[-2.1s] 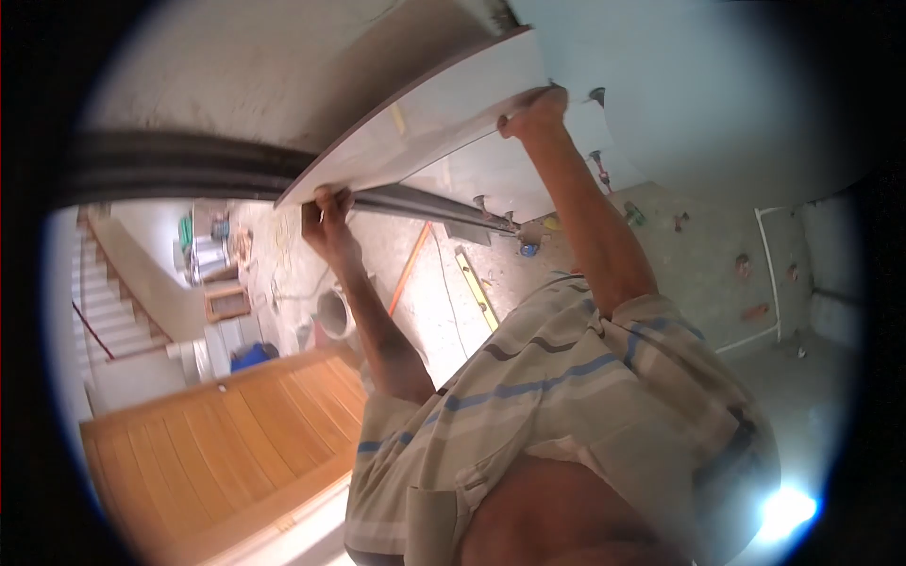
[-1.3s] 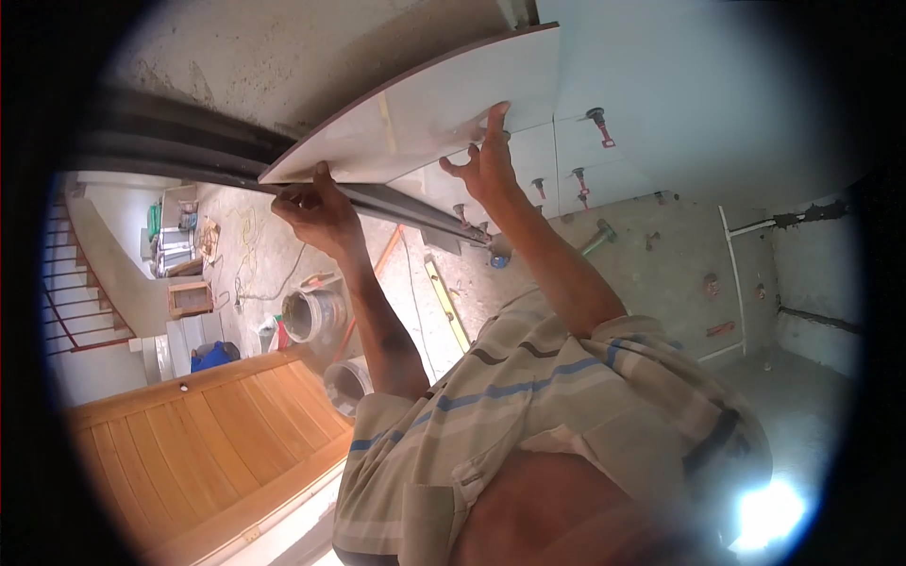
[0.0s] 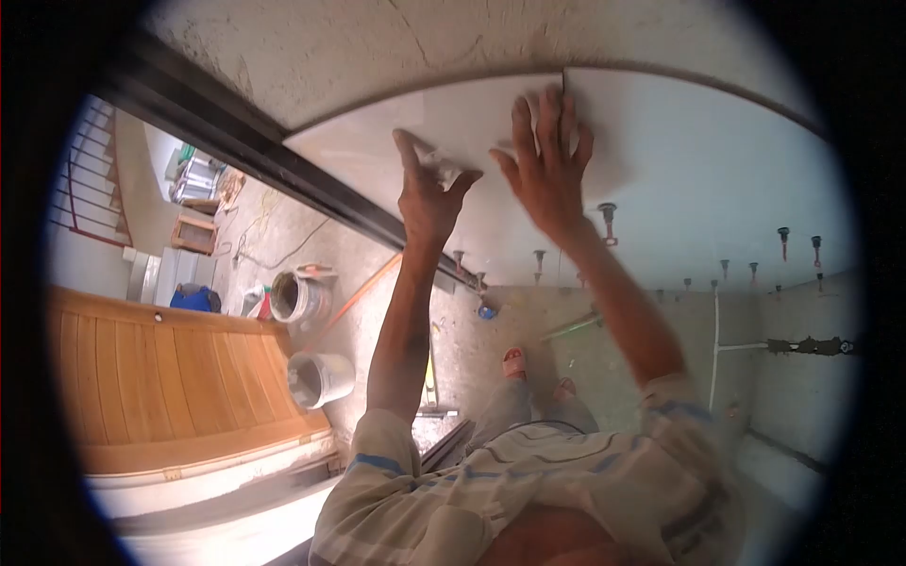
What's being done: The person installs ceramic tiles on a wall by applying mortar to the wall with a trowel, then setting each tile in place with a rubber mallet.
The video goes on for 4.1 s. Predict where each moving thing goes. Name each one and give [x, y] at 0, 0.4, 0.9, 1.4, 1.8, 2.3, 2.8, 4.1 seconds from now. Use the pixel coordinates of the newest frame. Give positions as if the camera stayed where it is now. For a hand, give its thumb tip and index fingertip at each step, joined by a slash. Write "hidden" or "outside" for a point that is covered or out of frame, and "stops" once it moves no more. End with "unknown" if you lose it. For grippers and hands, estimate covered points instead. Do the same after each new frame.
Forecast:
green rubber mallet: [578, 325] [578, 325] [578, 325] [519, 362] [412, 242] [358, 143] [366, 122] [385, 117]

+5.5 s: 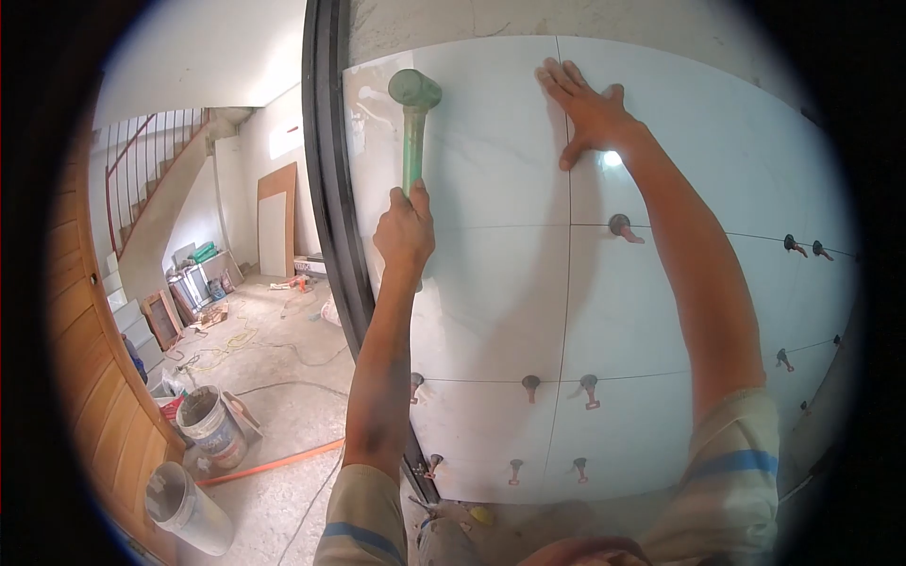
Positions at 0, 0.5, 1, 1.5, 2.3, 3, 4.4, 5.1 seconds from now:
green rubber mallet: [413, 141] [404, 161] [423, 183] [419, 188] [422, 201] [446, 209] [394, 202] [431, 219]
left hand: [420, 183]/[409, 207] [412, 201]/[408, 225] [428, 228]/[419, 248] [425, 231]/[421, 250] [427, 243]/[420, 260] [445, 252]/[436, 271] [404, 240]/[407, 261] [436, 258]/[428, 280]
right hand: [573, 169]/[547, 76] [571, 169]/[555, 75] [569, 216]/[554, 121] [575, 225]/[557, 124] [578, 189]/[553, 93] [573, 186]/[555, 89] [564, 181]/[564, 99] [572, 230]/[561, 134]

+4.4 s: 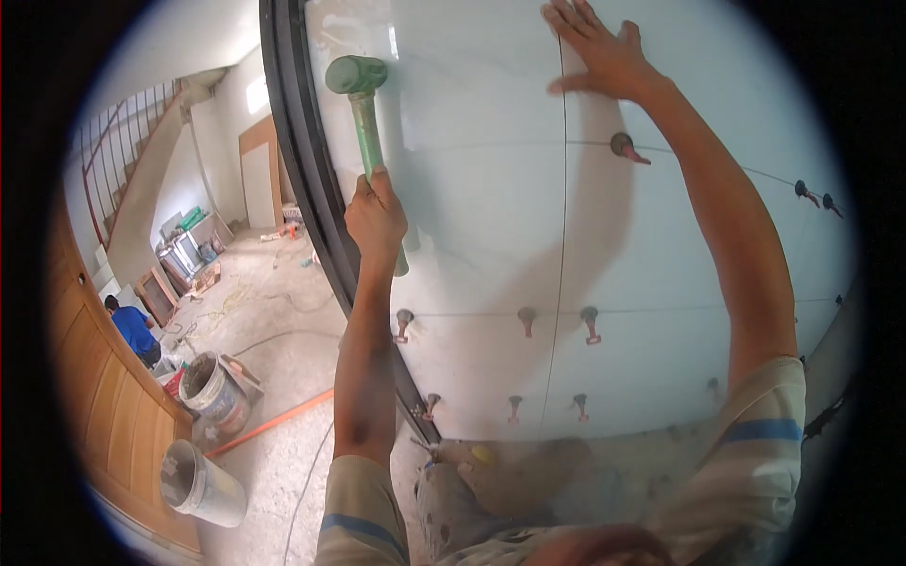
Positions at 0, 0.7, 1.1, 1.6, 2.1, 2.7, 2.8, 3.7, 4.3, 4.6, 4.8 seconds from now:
green rubber mallet: [365, 127] [407, 141] [361, 170] [319, 197] [334, 165] [340, 167] [355, 163] [474, 113] [454, 104] [425, 112] [405, 118]
left hand: [377, 167]/[384, 190] [414, 183]/[408, 209] [371, 219]/[373, 242] [334, 243]/[345, 256] [350, 209]/[361, 225] [351, 216]/[357, 234] [363, 212]/[366, 234] [464, 162]/[441, 186] [449, 156]/[432, 180] [426, 162]/[413, 189] [411, 166]/[400, 194]
right hand: [558, 95]/[555, 9] [568, 148]/[553, 45] [464, 136]/[463, 76] [402, 173]/[381, 137] [473, 164]/[514, 107] [557, 82]/outside [564, 92]/outside [567, 86]/outside stops

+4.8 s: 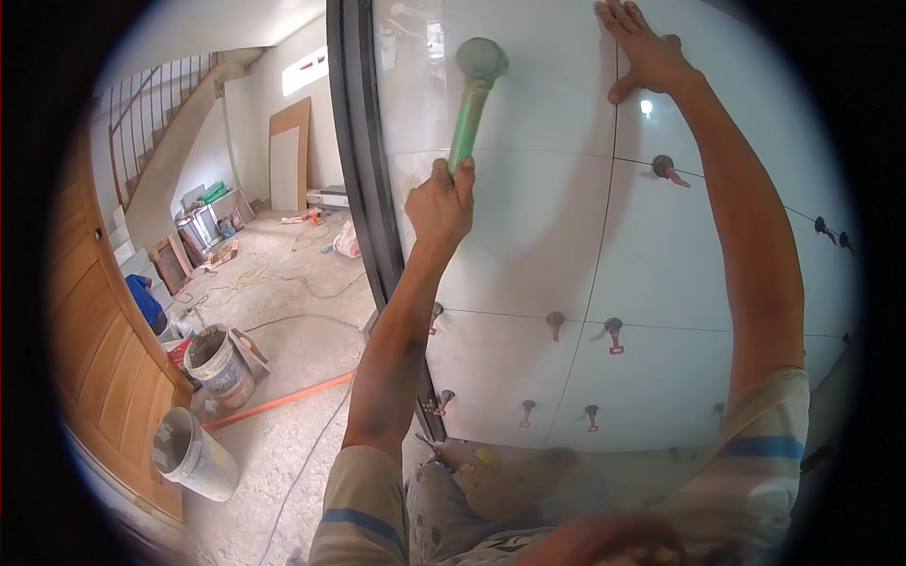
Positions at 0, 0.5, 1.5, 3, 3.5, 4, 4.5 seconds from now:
green rubber mallet: [469, 113] [427, 135] [390, 120] [402, 82] [422, 95] [481, 102] [481, 70]
left hand: [470, 160]/[454, 186] [433, 177]/[425, 196] [407, 159]/[403, 183] [410, 111]/[408, 139] [429, 133]/[422, 159] [475, 146]/[452, 168] [480, 113]/[461, 139]
right hand: [620, 108]/[606, 7] [610, 143]/[600, 43] unknown

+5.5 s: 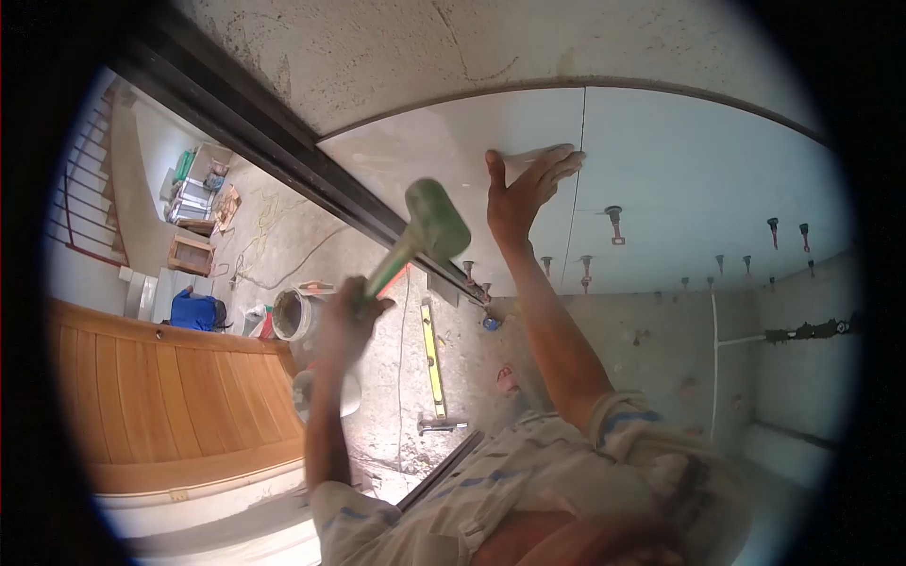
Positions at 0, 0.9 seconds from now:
green rubber mallet: [403, 252] [327, 190]
left hand: [391, 302]/[366, 287] [289, 206]/[292, 180]
right hand: [489, 157]/[569, 150] [468, 132]/[578, 151]

